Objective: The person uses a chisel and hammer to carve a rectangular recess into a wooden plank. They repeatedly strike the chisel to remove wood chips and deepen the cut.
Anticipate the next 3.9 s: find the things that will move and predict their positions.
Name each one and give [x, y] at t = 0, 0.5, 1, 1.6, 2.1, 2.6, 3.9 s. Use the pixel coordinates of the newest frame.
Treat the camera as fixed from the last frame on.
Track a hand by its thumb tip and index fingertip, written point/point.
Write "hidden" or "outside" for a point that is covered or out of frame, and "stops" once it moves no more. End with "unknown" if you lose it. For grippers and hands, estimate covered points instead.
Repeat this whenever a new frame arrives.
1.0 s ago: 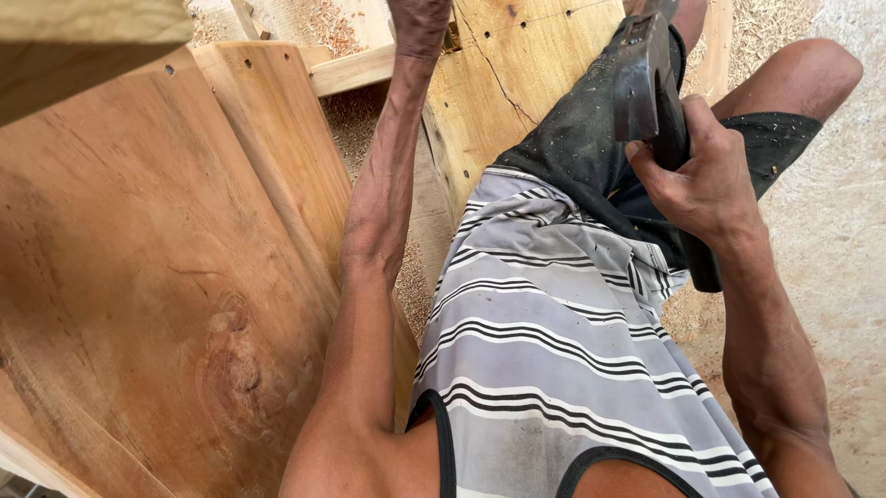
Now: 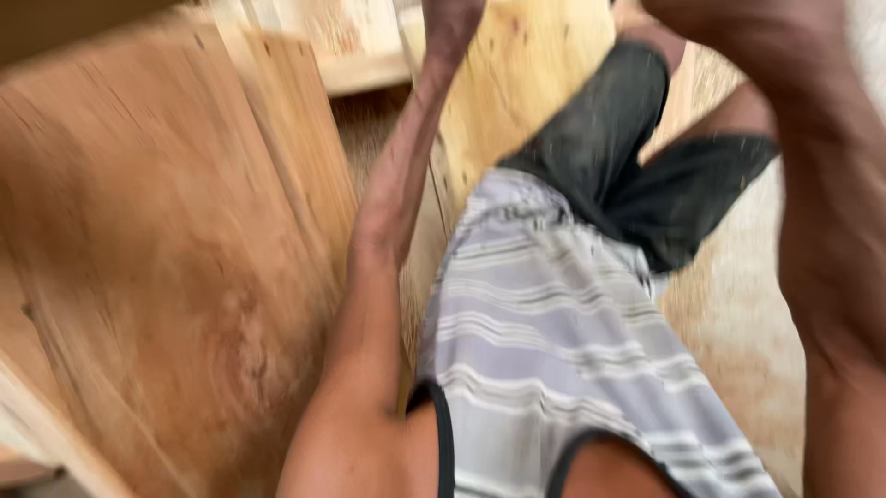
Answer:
claw hammer with black handle: [632, 98] [620, 70] [652, 164] [677, 200] [658, 159] outside [725, 116]
chisel with green handle: hidden hidden [413, 7] [410, 11] [430, 9] outside [454, 2]

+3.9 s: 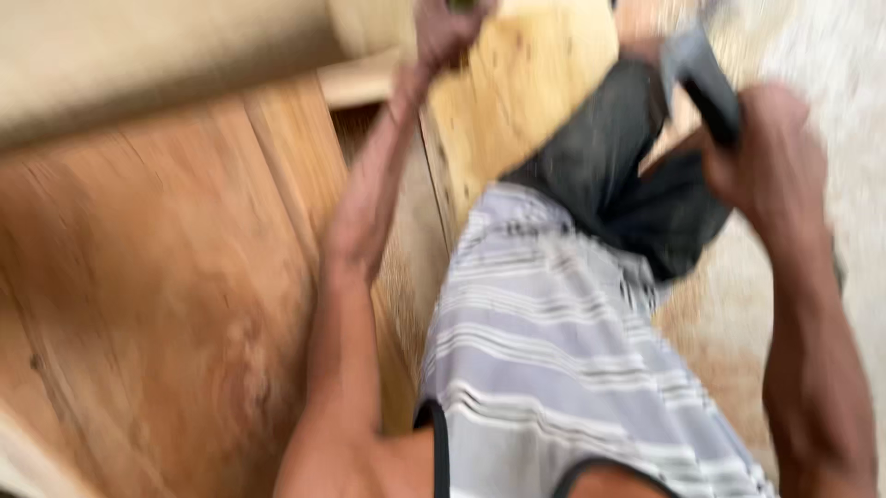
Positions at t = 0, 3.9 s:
claw hammer with black handle: [734, 133] [658, 218]
chisel with green handle: [460, 11] [424, 31]
left hand: outside/[501, 5] outside/[440, 14]
right hand: [707, 129]/[735, 116] [637, 213]/[657, 207]

